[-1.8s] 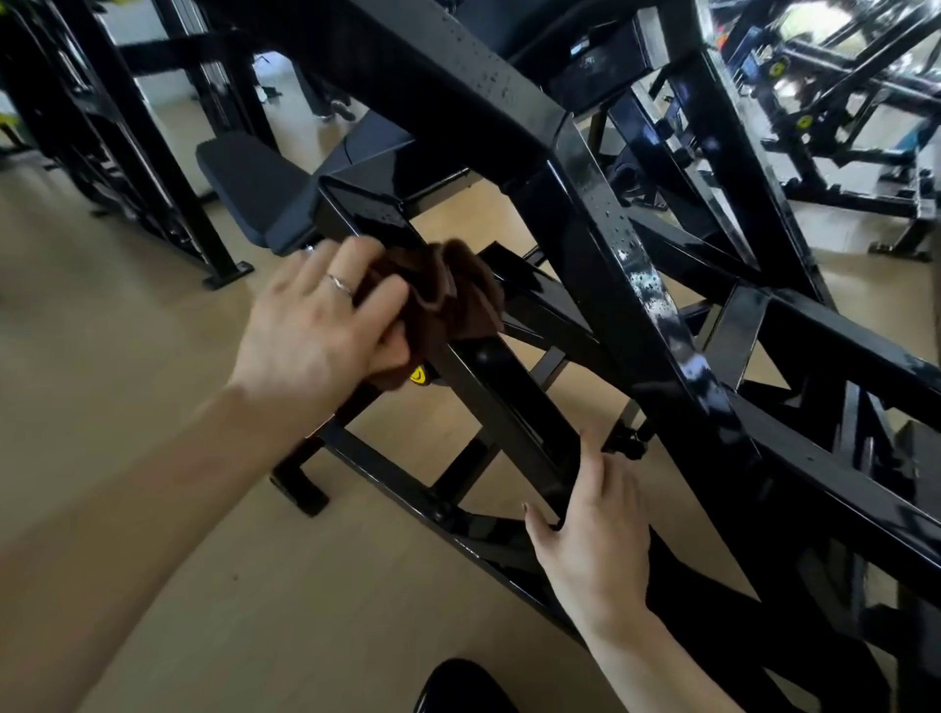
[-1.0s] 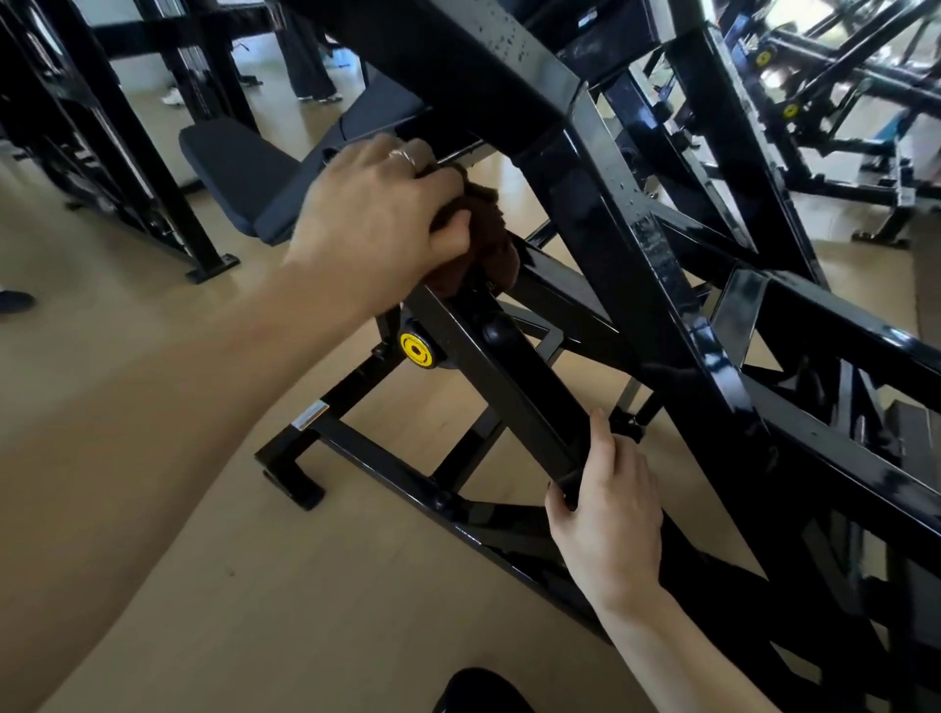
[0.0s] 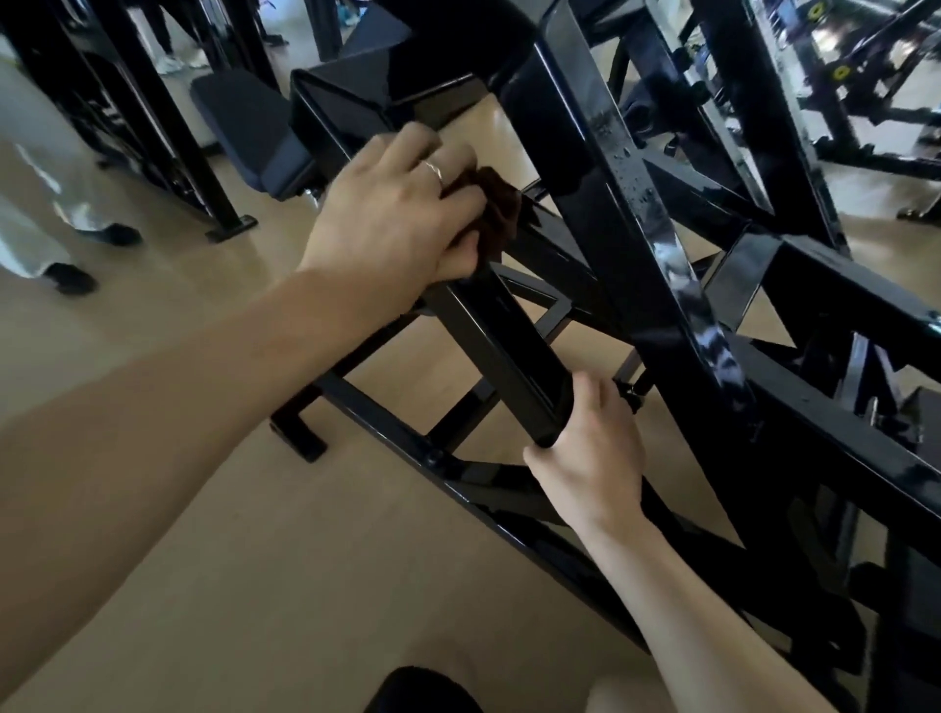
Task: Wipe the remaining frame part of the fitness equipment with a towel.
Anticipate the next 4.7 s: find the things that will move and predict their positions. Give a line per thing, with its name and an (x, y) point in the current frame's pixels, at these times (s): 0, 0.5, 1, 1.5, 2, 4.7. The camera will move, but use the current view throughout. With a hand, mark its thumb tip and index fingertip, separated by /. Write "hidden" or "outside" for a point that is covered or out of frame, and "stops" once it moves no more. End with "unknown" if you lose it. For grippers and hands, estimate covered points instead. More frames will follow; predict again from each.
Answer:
brown towel: (491, 213) (489, 212) (447, 229) (439, 236) (430, 215) hidden
left hand: (473, 210)/(451, 195) (463, 228)/(448, 226) (431, 278)/(414, 257) (400, 260)/(392, 254) (421, 261)/(390, 239) (454, 97)/(479, 43)
right hand: (528, 448)/(568, 388) (528, 449)/(566, 390) (524, 455)/(564, 391) (529, 439)/(544, 387) (460, 383)/(503, 308) (487, 380)/(513, 323)

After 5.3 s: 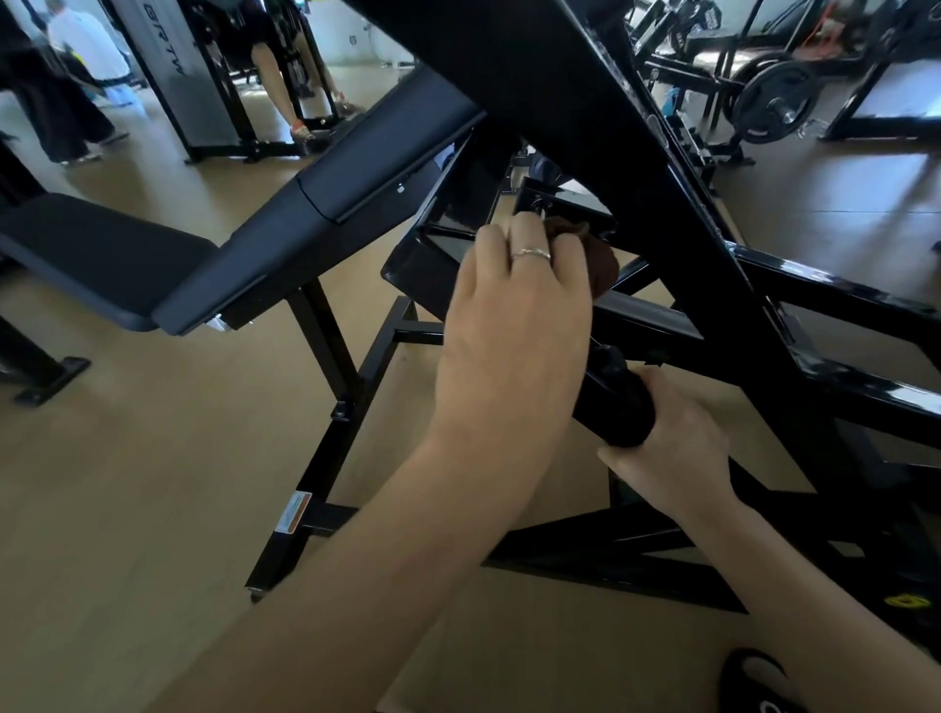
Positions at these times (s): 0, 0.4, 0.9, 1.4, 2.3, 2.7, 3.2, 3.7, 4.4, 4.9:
brown towel: (588, 259) (665, 290) (689, 260) (748, 154) (768, 325) (732, 303) (821, 419) (777, 364) (812, 407) (860, 489)
left hand: (537, 295)/(531, 262) (605, 328)/(607, 289) (690, 253)/(649, 234) (764, 197)/(710, 194) (742, 181)/(695, 195) (755, 177)/(719, 192) (749, 192)/(716, 200) stops
right hand: (603, 449)/(614, 397) (592, 433)/(612, 395) (807, 340)/(815, 286) (782, 201)/(735, 169) (803, 295)/(775, 323) (794, 215)/(738, 209) (858, 417)/(838, 398) (805, 354)/(803, 334) (840, 393)/(824, 385) (892, 470)/(888, 482)

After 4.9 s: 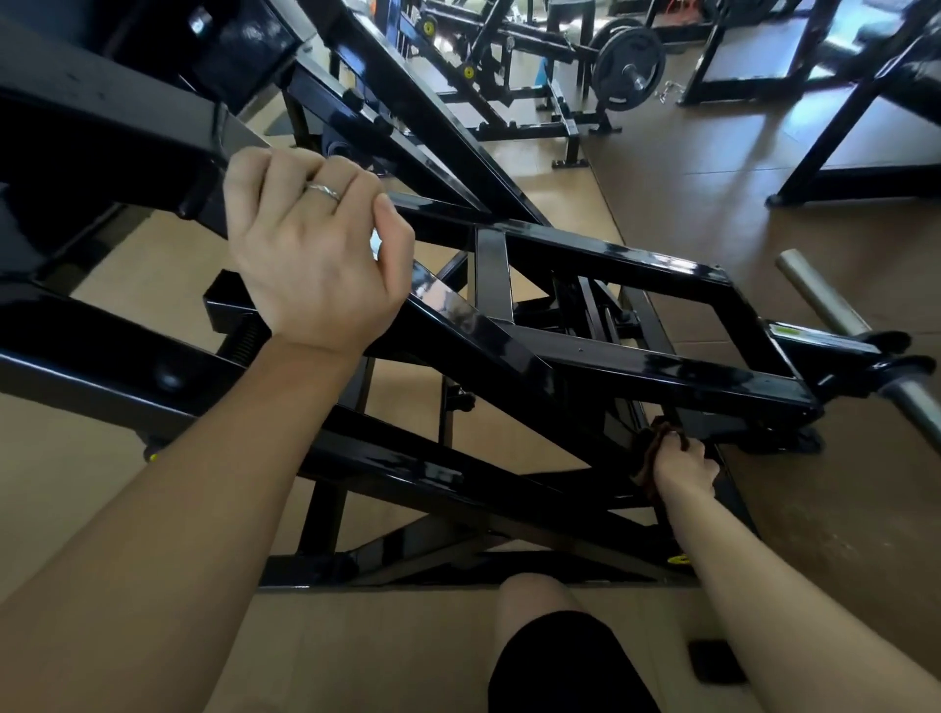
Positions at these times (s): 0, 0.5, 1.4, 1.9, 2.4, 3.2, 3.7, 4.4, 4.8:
brown towel: (656, 456) (471, 331) outside (142, 73) outside hidden hidden hidden hidden
right hand: (675, 435)/(680, 445) (492, 317)/(492, 301) outside (134, 45)/(189, 85) outside unknown

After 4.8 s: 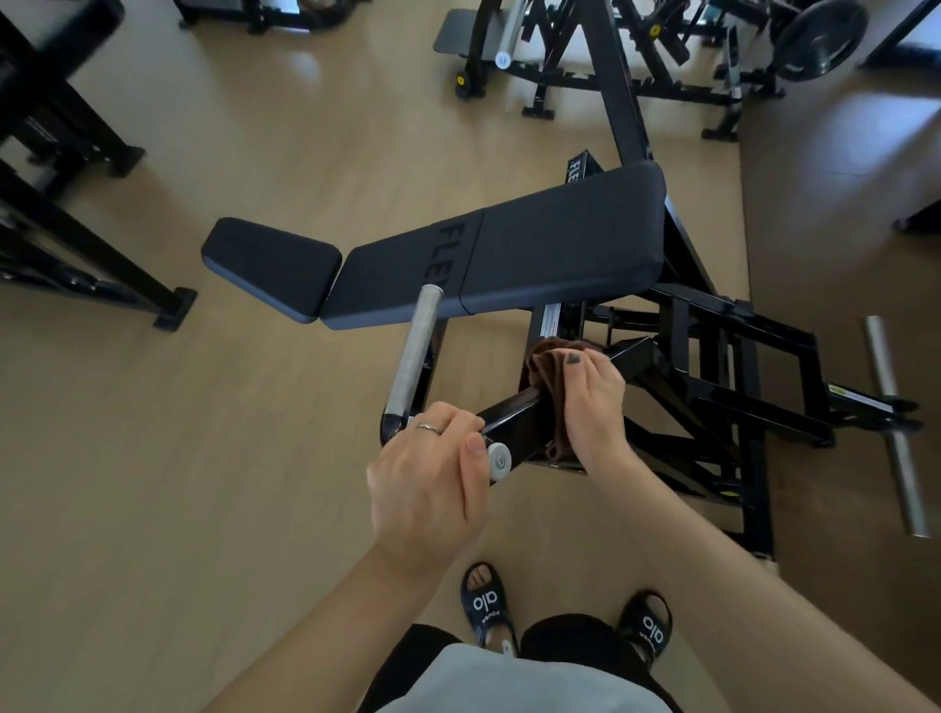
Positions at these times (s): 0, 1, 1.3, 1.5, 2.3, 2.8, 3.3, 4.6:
brown towel: (556, 382) (504, 387) (549, 374) (583, 357) (622, 339) (638, 344) (601, 338) (652, 362)
left hand: (461, 423)/(473, 442) (471, 425)/(480, 440) (555, 387)/(514, 402) (597, 365)/(562, 363) (641, 349)/(596, 355) (649, 328)/(614, 337) (656, 330)/(619, 335) (671, 324)/(621, 339)
right hand: (571, 353)/(551, 356) (522, 382)/(491, 398) (566, 355)/(541, 368) (600, 335)/(575, 355) (638, 320)/(620, 329) (650, 322)/(633, 329) (599, 346)/(584, 325) (664, 387)/(645, 367)

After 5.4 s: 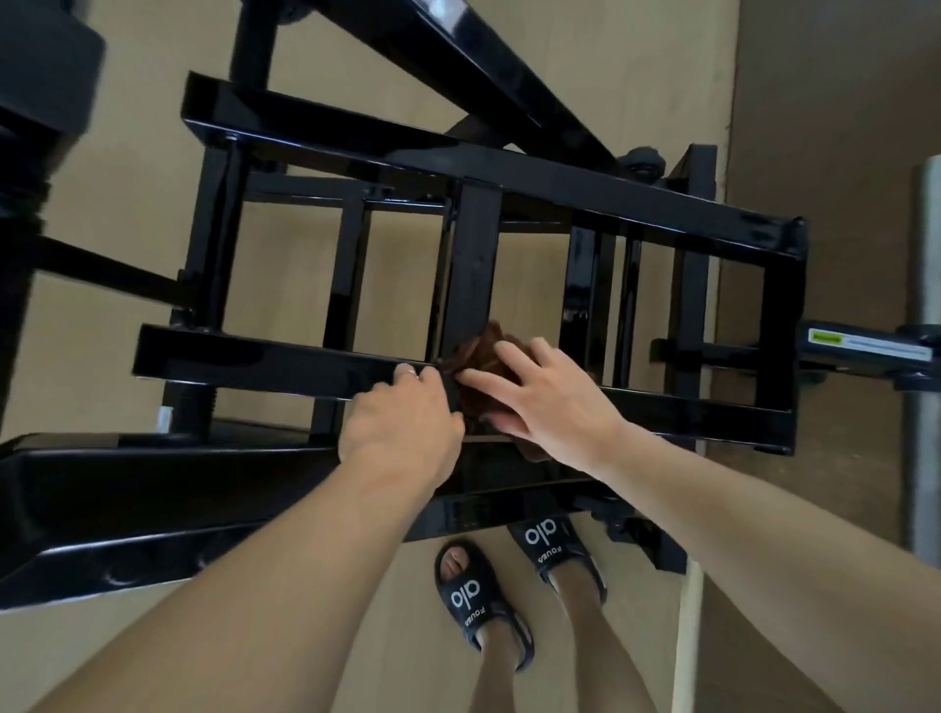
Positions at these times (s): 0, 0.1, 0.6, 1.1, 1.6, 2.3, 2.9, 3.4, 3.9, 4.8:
brown towel: (485, 368) (501, 368) (590, 383) (510, 372) (623, 387) (569, 386) (708, 411) (574, 395) (737, 416) (621, 407)
left hand: (453, 405)/(424, 385) (457, 405)/(426, 391) (455, 397)/(428, 389) (462, 394)/(426, 382) (552, 417)/(417, 380) (559, 413)/(438, 379) (560, 421)/(446, 413) (575, 426)/(451, 420) (577, 425)/(454, 425) (530, 415)/(436, 413)
right hand: (488, 414)/(465, 371) (503, 419)/(483, 373) (582, 425)/(572, 377) (504, 419)/(492, 368) (624, 429)/(610, 387) (575, 426)/(551, 387) (716, 436)/(682, 398) (584, 421)/(556, 386) (747, 444)/(720, 410) (628, 426)/(597, 397)

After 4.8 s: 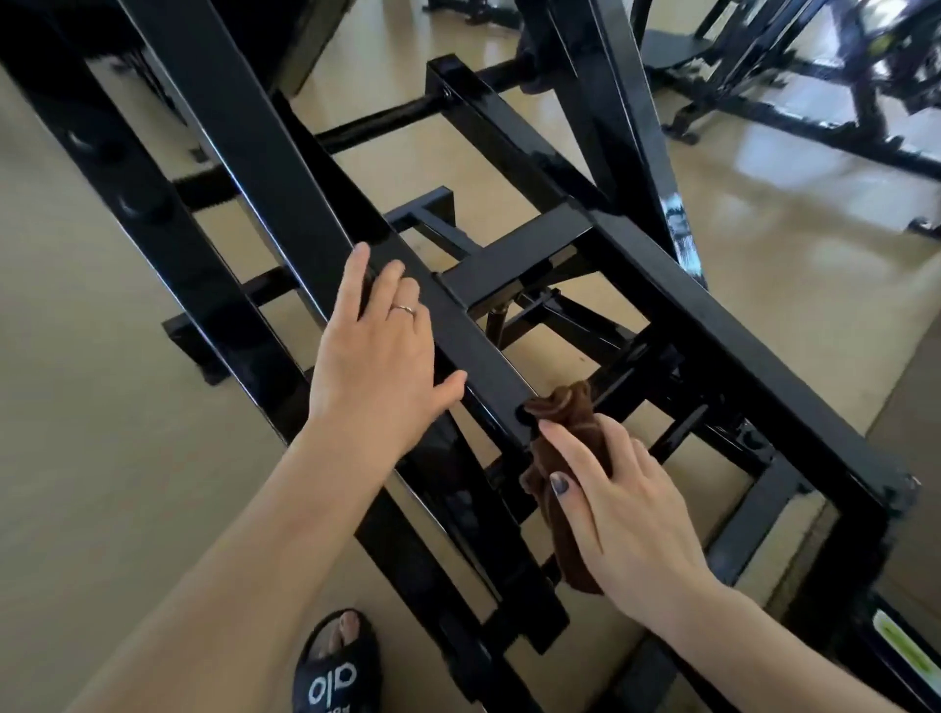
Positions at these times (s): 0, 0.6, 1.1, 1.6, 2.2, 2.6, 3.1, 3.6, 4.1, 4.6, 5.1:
brown towel: (568, 448) (406, 235) (508, 260) (462, 257) (549, 344) (603, 376) (565, 387) (621, 368) (568, 387) (369, 512) (137, 547)
left hand: (470, 370)/(394, 302) (446, 348)/(377, 275) (486, 366)/(404, 313) (489, 368)/(412, 329) (490, 369)/(412, 325) (488, 368)/(410, 321) (491, 368)/(413, 321) (491, 368)/(410, 325) (492, 373)/(411, 306) (420, 358)/(432, 333) (116, 484)/(109, 514)
right hand: (560, 470)/(550, 426) (398, 264)/(386, 240) (506, 236)/(496, 220) (464, 281)/(443, 268) (552, 351)/(543, 339) (610, 384)/(595, 372) (571, 409)/(542, 415) (613, 374)/(606, 361) (561, 424)/(550, 400) (400, 449)/(368, 468) (145, 471)/(160, 479)

